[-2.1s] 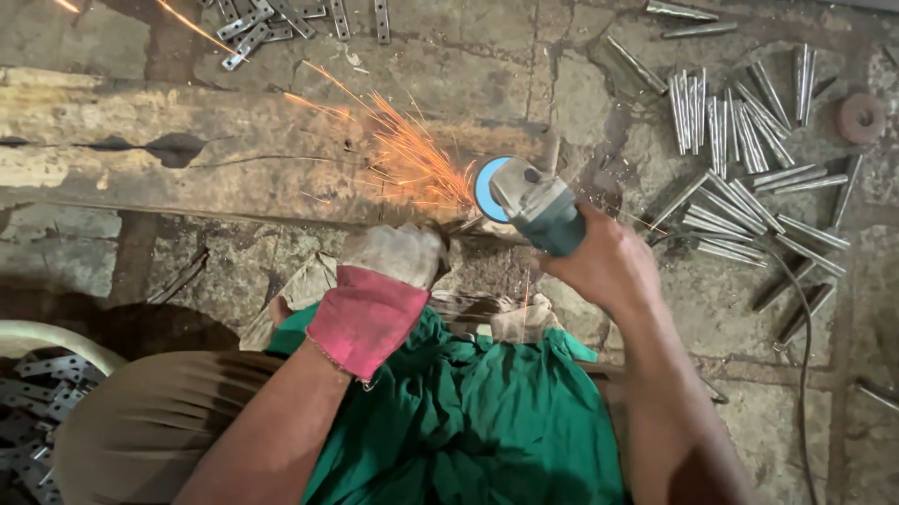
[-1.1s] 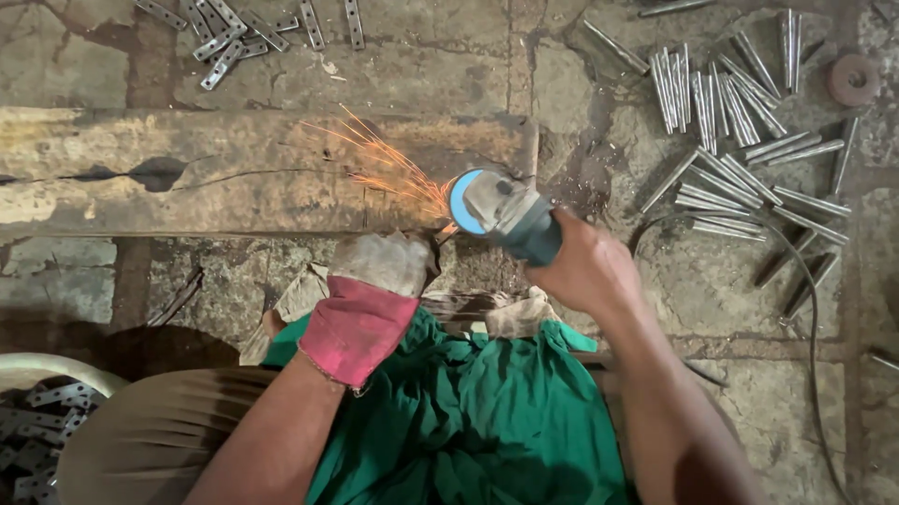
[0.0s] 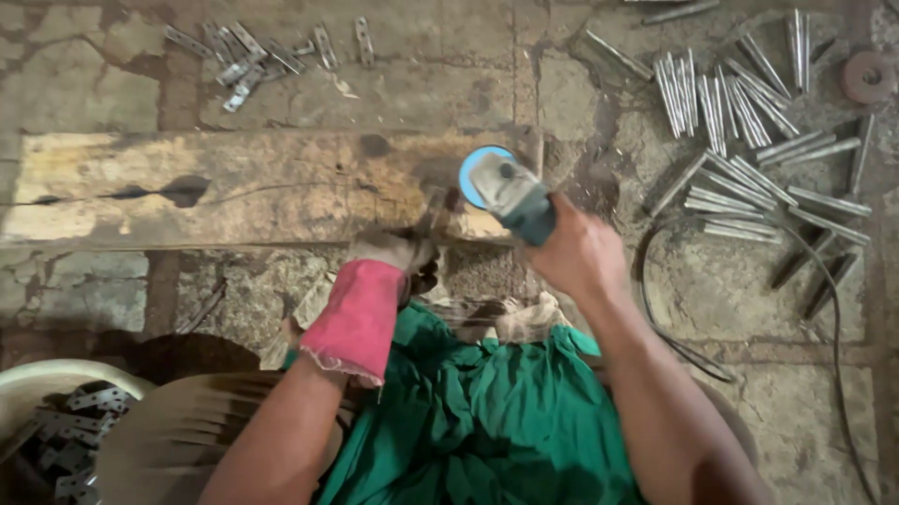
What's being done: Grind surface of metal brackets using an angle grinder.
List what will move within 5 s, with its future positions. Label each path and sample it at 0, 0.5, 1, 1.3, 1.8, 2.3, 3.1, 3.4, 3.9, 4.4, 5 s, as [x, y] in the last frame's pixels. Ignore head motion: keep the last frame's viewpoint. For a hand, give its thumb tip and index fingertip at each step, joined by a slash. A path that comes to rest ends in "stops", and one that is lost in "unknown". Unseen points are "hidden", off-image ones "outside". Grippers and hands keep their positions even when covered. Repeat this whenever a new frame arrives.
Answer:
angle grinder with blue disc: [514, 198] [574, 189] [581, 185] [582, 189] [583, 189] [568, 200] [515, 214] [501, 211] [489, 229] [494, 205] [524, 212]
flat metal bracket with holes: [434, 216] [417, 219] [423, 225] [440, 231] [446, 241] [443, 241] [448, 241] [442, 250] [442, 256] [451, 254] [452, 243]
left hand: [432, 238]/[425, 238] [415, 293]/[404, 284] [393, 227]/[388, 200] [403, 237]/[401, 239] [427, 281]/[428, 278] [413, 309]/[425, 299] [414, 291]/[431, 276] [417, 295]/[438, 277] [416, 307]/[441, 277] [422, 326]/[440, 298] [444, 281]/[441, 284]
right hand: [525, 250]/[552, 196] [554, 233]/[588, 197] [554, 233]/[587, 199] [559, 238]/[586, 205] [556, 235]/[586, 201] [551, 241]/[589, 202] [527, 260]/[556, 202] [518, 260]/[538, 206] [510, 270]/[529, 222] [510, 258]/[539, 194] [534, 263]/[565, 204]

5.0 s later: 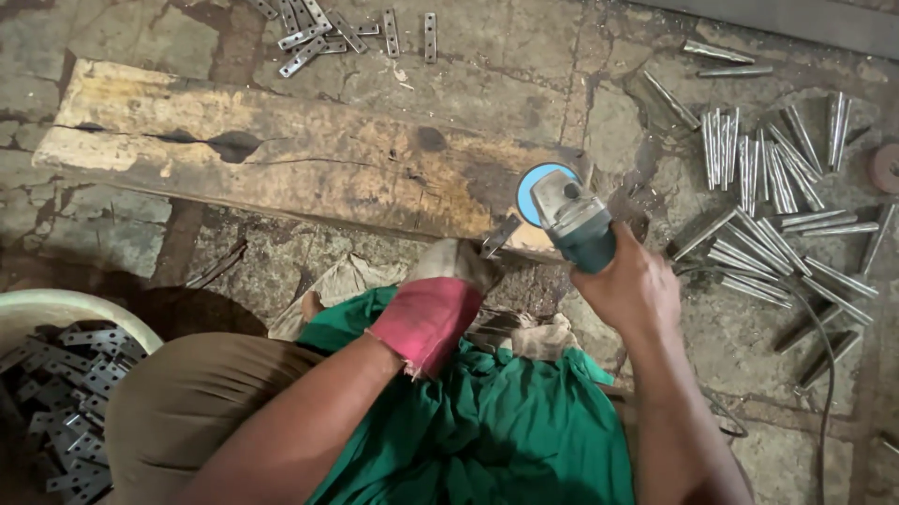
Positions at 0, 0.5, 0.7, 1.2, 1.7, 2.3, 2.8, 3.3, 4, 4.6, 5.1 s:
angle grinder with blue disc: [575, 222] [558, 224] [542, 239] [537, 220] [579, 216] [562, 219] [575, 216] [562, 216] [553, 226] [544, 220] [632, 216]
flat metal bracket with holes: [499, 237] [500, 242] [496, 249] [498, 242] [500, 233] [493, 219] [496, 230] [498, 234] [495, 241] [498, 239] [489, 207]
left hand: [485, 272]/[479, 275] [492, 265]/[476, 272] [486, 266]/[473, 268] [492, 261]/[479, 267] [500, 260]/[480, 263] [495, 254]/[475, 270] [473, 269]/[469, 276] [460, 288]/[460, 288] [469, 280]/[464, 282] [497, 268]/[483, 270] [465, 212]/[437, 216]
right hand: [576, 272]/[616, 222] [563, 272]/[598, 224] [555, 290]/[581, 243] [554, 271]/[581, 228] [583, 267]/[619, 220] [569, 270]/[600, 223] [578, 268]/[613, 220] [565, 269]/[600, 220] [564, 277]/[589, 229] [556, 272]/[583, 221] [608, 259]/[654, 221]

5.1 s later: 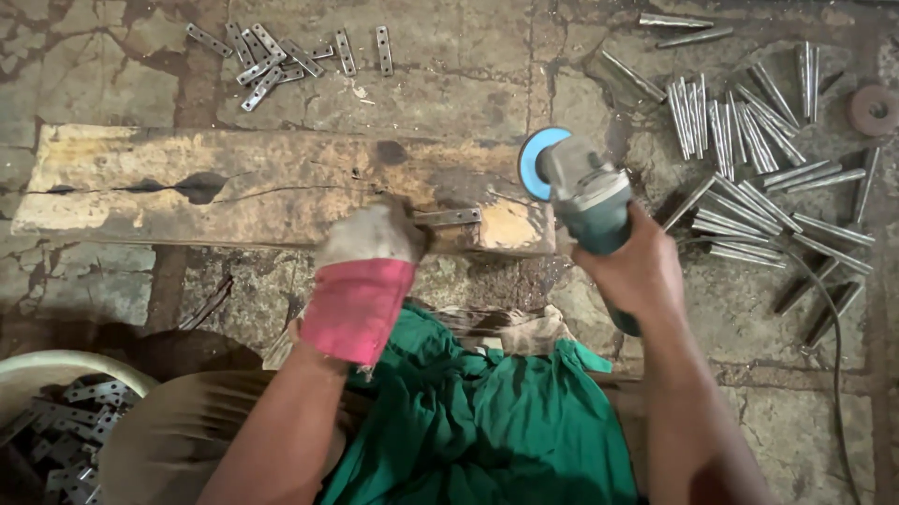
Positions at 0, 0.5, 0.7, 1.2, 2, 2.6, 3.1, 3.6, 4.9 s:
angle grinder with blue disc: [591, 206] [614, 190] [608, 196] [557, 210] [517, 234] [546, 220] [524, 229] [510, 232] [502, 244]
flat metal bracket with holes: [448, 217] [460, 218] [463, 247] [474, 248] [476, 256] [470, 247] [467, 255] [458, 250] [475, 272]
left hand: [425, 226]/[399, 233] [424, 232]/[413, 191] [408, 213]/[432, 219] [439, 311]/[447, 312] [450, 321]/[453, 319] [439, 314]/[446, 310] [439, 299]/[452, 290] [431, 311]/[441, 299] [393, 330]/[399, 315]
right hand: [573, 252]/[615, 207] [590, 239]/[612, 208] [583, 241]/[609, 208] [560, 260]/[599, 208] [536, 281]/[557, 238] [553, 273]/[586, 217] [542, 276]/[564, 223] [536, 287]/[553, 229] [531, 293]/[546, 236]

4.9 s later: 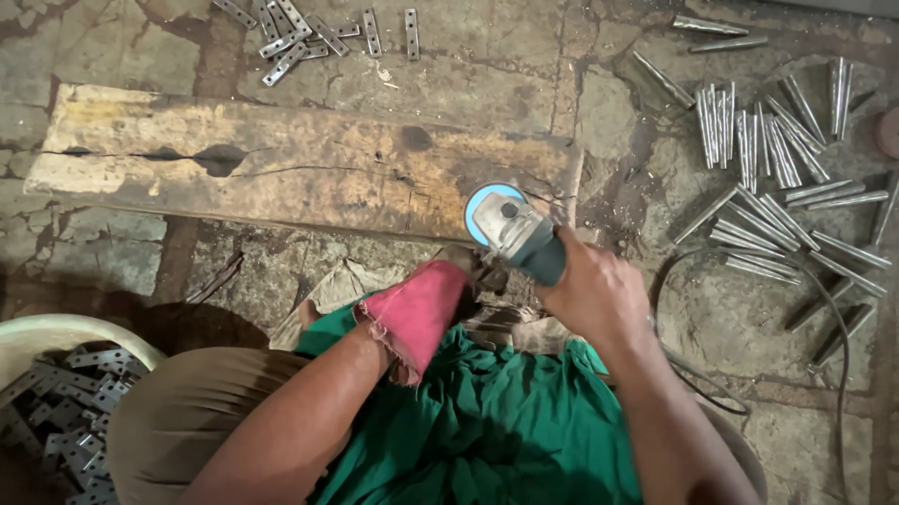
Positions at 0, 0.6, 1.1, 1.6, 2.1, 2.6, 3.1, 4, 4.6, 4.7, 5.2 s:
angle grinder with blue disc: [521, 236] [528, 232] [547, 215] [545, 222] [534, 219] [531, 228] [566, 217] [519, 244] [509, 215] [536, 206] [570, 202]
flat metal bracket with holes: [486, 262] [485, 261] [489, 245] [485, 239] [485, 239] [478, 245] [477, 242] [477, 256] [481, 244] [493, 246] [499, 229]
left hand: [400, 315]/[407, 300] [411, 323]/[416, 301] [443, 310]/[446, 275] [445, 309]/[450, 285] [445, 306]/[457, 295] [448, 292]/[459, 287] [449, 285]/[460, 278] [420, 296]/[424, 294] [420, 296]/[423, 295] [420, 298]/[423, 296] [419, 309]/[421, 309]
right hand: [548, 287]/[567, 231] [547, 288]/[567, 228] [556, 264]/[585, 220] [559, 274]/[586, 219] [546, 270]/[574, 218] [543, 278]/[572, 227] [570, 267]/[605, 217] [542, 297]/[561, 238] [525, 269]/[556, 218] [549, 262]/[581, 207] [573, 257]/[611, 203]

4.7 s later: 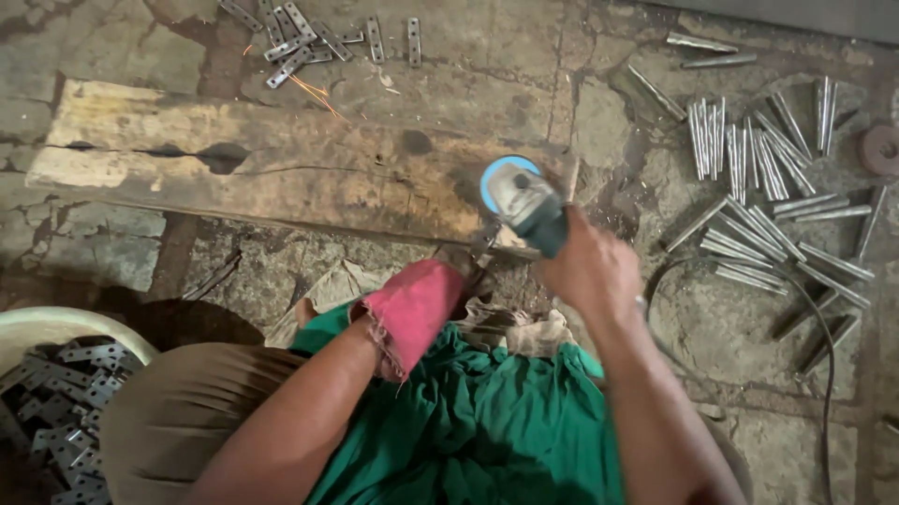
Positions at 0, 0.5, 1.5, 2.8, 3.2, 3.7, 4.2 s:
angle grinder with blue disc: [530, 209] [562, 206] [565, 219] [540, 236] [539, 237] [574, 214] [556, 226]
flat metal bracket with holes: [485, 248] [491, 232] [495, 235] [470, 242] [473, 244] [459, 222] [476, 234]
left hand: [412, 298]/[415, 297] [410, 308]/[413, 309] [403, 305]/[404, 310] [454, 275]/[458, 265] [444, 293]/[450, 288] [426, 285]/[438, 276] [462, 253]/[460, 262]
right hand: [541, 263]/[573, 211] [564, 258]/[601, 208] [566, 266]/[603, 216] [550, 286]/[586, 228] [544, 284]/[578, 236] [569, 262]/[606, 219] [563, 279]/[602, 224]

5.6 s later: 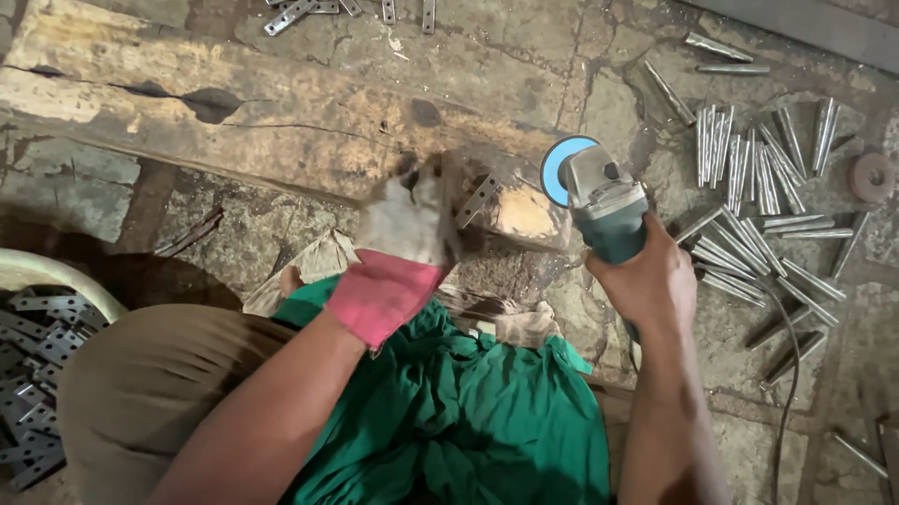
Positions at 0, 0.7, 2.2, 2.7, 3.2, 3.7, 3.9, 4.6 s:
angle grinder with blue disc: [607, 209] [594, 214] [553, 224] [545, 218] [575, 205] [544, 213] [572, 205] [616, 215]
flat metal bracket with holes: [476, 202] [492, 216] [478, 218] [476, 215] [483, 219] [482, 218] [490, 214] [500, 208]
left hand: [461, 203]/[455, 206] [450, 220]/[440, 217] [460, 236]/[454, 222] [448, 236]/[450, 219] [469, 241]/[461, 239] [473, 229]/[461, 242] [460, 225]/[453, 230] [458, 204]/[470, 154]
right hand: [588, 258]/[637, 219] [584, 265]/[623, 224] [555, 278]/[598, 221] [549, 274]/[591, 216] [570, 258]/[613, 209] [548, 266]/[591, 212] [570, 258]/[615, 206] [599, 263]/[643, 222]

